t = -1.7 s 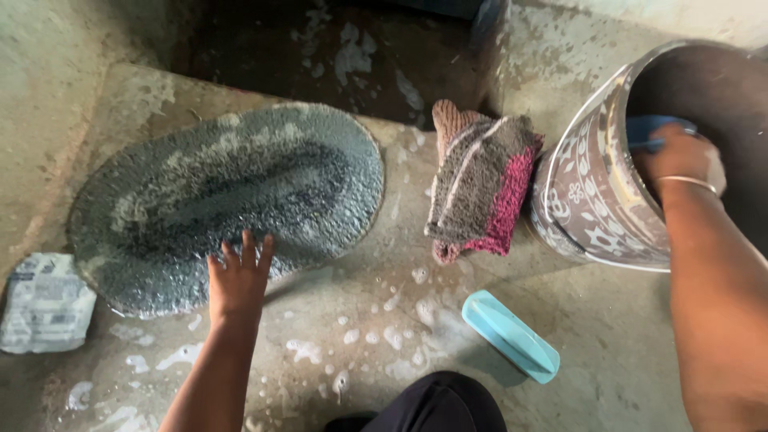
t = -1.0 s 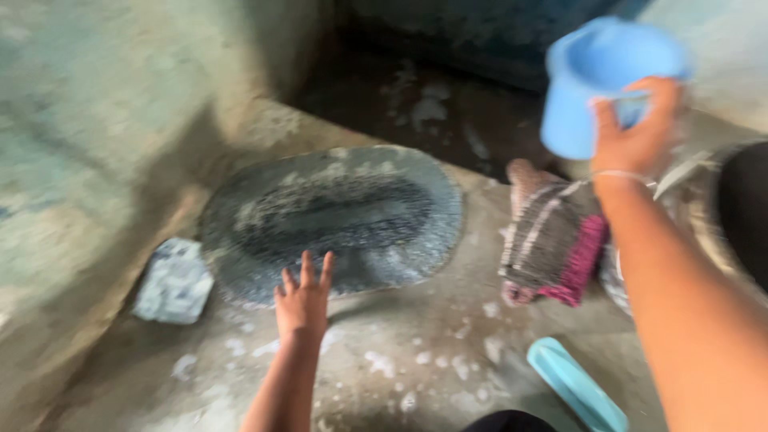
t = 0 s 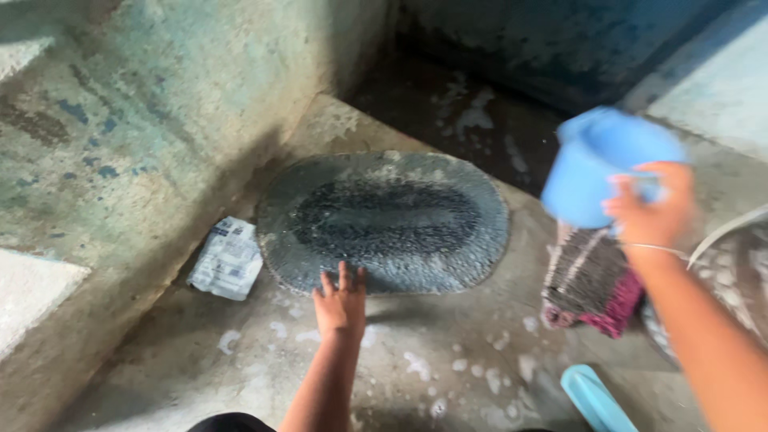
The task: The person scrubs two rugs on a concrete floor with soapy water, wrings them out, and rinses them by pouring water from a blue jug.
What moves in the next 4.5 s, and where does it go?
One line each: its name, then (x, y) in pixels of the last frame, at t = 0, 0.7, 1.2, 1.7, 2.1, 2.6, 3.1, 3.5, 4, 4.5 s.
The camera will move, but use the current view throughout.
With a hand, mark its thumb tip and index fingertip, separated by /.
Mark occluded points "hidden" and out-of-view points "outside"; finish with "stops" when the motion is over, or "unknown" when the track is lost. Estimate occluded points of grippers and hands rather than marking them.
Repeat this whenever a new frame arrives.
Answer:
blue plastic jug: (606, 166) outside outside hidden hidden hidden hidden hidden hidden hidden
oval grey-blue rug: (383, 222) (383, 222) (383, 222) (383, 222) (405, 238) (447, 284) stops
left hand: (354, 297)/(358, 267) (569, 260)/(569, 198) (629, 295)/(628, 233) (352, 324)/(347, 271) (370, 340)/(361, 288) (422, 343)/(413, 313) (476, 298)/(473, 254) (388, 298)/(378, 265) stops
right hand: (615, 182)/(639, 173) outside (707, 265)/(701, 255) (424, 298)/(421, 257) (435, 307)/(429, 284) (462, 371)/(473, 348) (470, 327)/(482, 289) (477, 319)/(489, 284) (475, 323)/(485, 288) (460, 322)/(475, 288)

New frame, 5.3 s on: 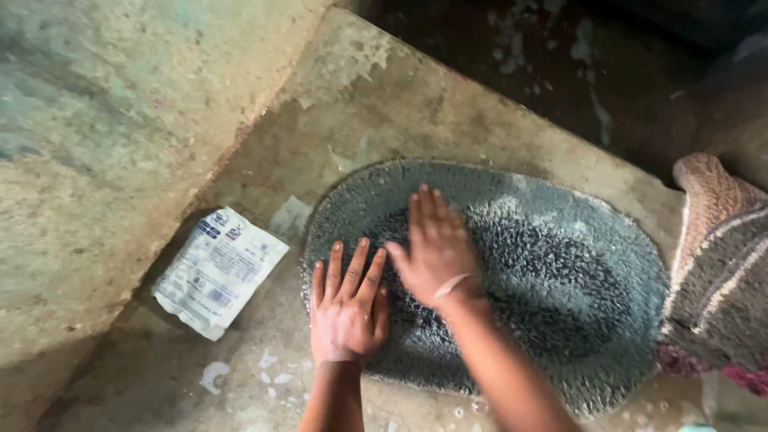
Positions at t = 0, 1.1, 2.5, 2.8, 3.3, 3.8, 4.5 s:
white detergent packet: (220, 271) (220, 271) (220, 271) (529, 229) (533, 289) (519, 303) (499, 276)
right hand: (400, 238)/(431, 196) (225, 246)/(252, 190) (533, 304)/(533, 288) (504, 251)/(554, 242) (542, 304)/(539, 287) (539, 310)/(535, 295) (520, 284)/(515, 269)

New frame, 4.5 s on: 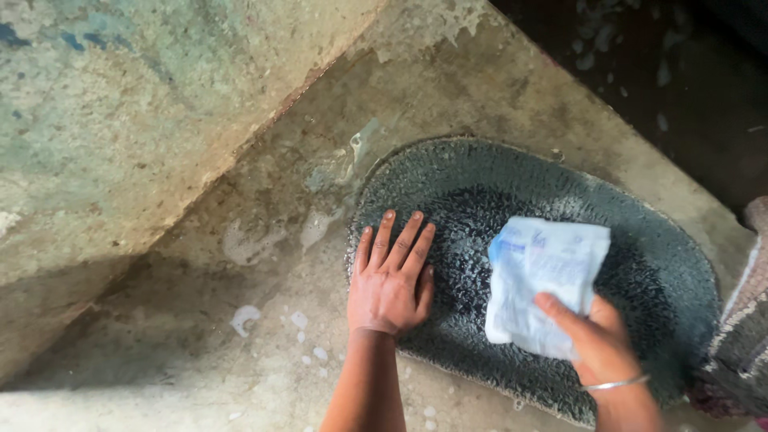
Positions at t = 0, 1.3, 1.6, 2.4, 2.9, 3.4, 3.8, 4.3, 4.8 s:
white detergent packet: (546, 286) (649, 369) (688, 356) (638, 342) (652, 360) (553, 368) (584, 278) (654, 368) (645, 291)
right hand: (555, 299)/(549, 283) (651, 378)/(643, 361) (661, 375)/(662, 364) (625, 342)/(634, 331) (643, 361)/(655, 349) (546, 383)/(542, 369) (563, 285)/(569, 276) (627, 362)/(647, 355) (612, 281)/(631, 272)

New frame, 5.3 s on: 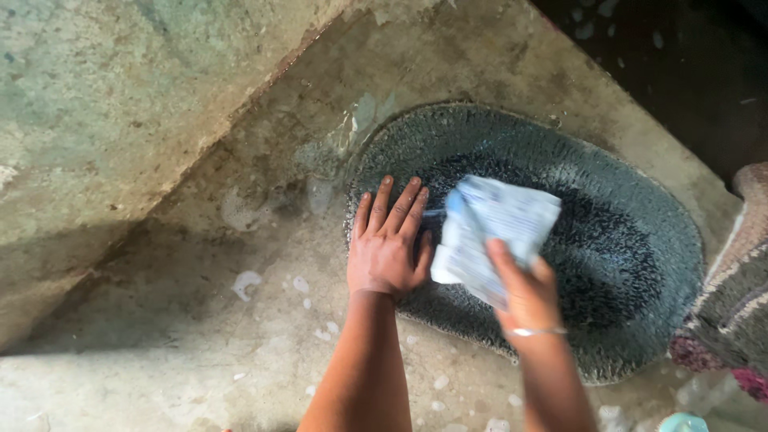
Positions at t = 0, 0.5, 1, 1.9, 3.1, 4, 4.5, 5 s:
oval grey-blue rug: (526, 240) (526, 240) (526, 240) (526, 240) (526, 240) (539, 229) (531, 221) (543, 185)
white detergent packet: (494, 238) (289, 115) (281, 136) stops
left hand: (429, 240)/(423, 188) (422, 237)/(417, 188) (420, 237)/(417, 194) (414, 241)/(416, 191) (416, 234)/(416, 186) (425, 214)/(422, 159) (472, 234)/(455, 145) (446, 214)/(463, 123)
right hand: (493, 240)/(489, 230) (283, 163)/(279, 154) (316, 150)/(326, 124) (438, 293)/(448, 242) (461, 202)/(483, 152) (485, 241)/(538, 208) (481, 217)/(528, 178) (463, 239)/(515, 193)

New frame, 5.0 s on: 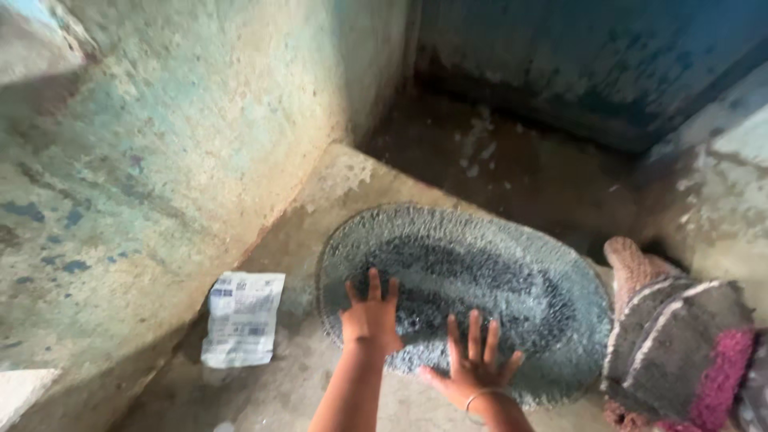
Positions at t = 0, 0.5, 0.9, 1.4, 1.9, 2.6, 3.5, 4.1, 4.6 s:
oval grey-blue rug: (466, 302) (466, 302) (466, 302) (466, 302) (466, 302) (466, 302) (466, 302) (466, 302) (477, 314)
left hand: (398, 348)/(393, 279) (404, 354)/(414, 294) (407, 354)/(413, 293) (407, 370)/(414, 293) (407, 367)/(415, 293) (407, 371)/(415, 297) (407, 376)/(420, 308) (428, 324)/(413, 297) (436, 346)/(442, 319)
right hand: (420, 366)/(452, 318) (428, 374)/(457, 322) (431, 376)/(459, 323) (428, 374)/(455, 320) (428, 374)/(457, 321) (428, 380)/(458, 326) (430, 383)/(459, 329) (436, 388)/(464, 333) (462, 380)/(482, 334)

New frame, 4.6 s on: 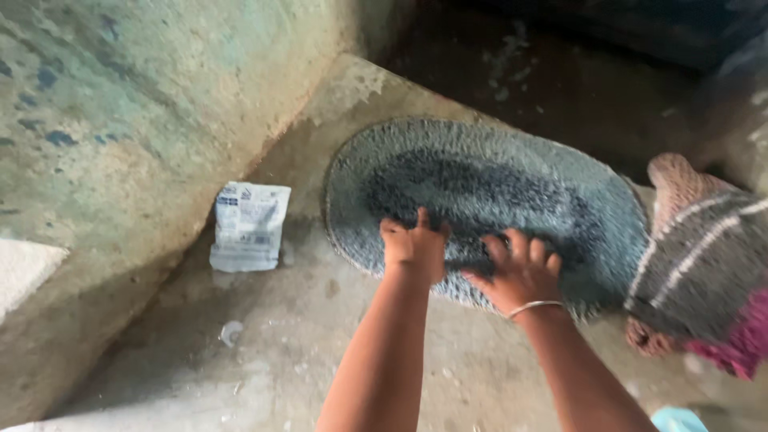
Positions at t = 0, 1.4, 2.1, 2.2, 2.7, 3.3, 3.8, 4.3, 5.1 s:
left hand: (439, 247)/(449, 221) (485, 243)/(487, 214) (421, 230)/(393, 188) (420, 234)/(390, 192) (420, 264)/(396, 222) (395, 268)/(375, 226) (395, 239)/(375, 203) (381, 233)/(378, 201) (382, 232)/(374, 192)
right hand: (465, 280)/(490, 238) (479, 245)/(503, 197) (513, 236)/(569, 216) (523, 232)/(586, 223) (446, 246)/(473, 208) (417, 201)/(435, 168) (506, 231)/(550, 222) (492, 201)/(524, 176) (452, 218)/(484, 190)

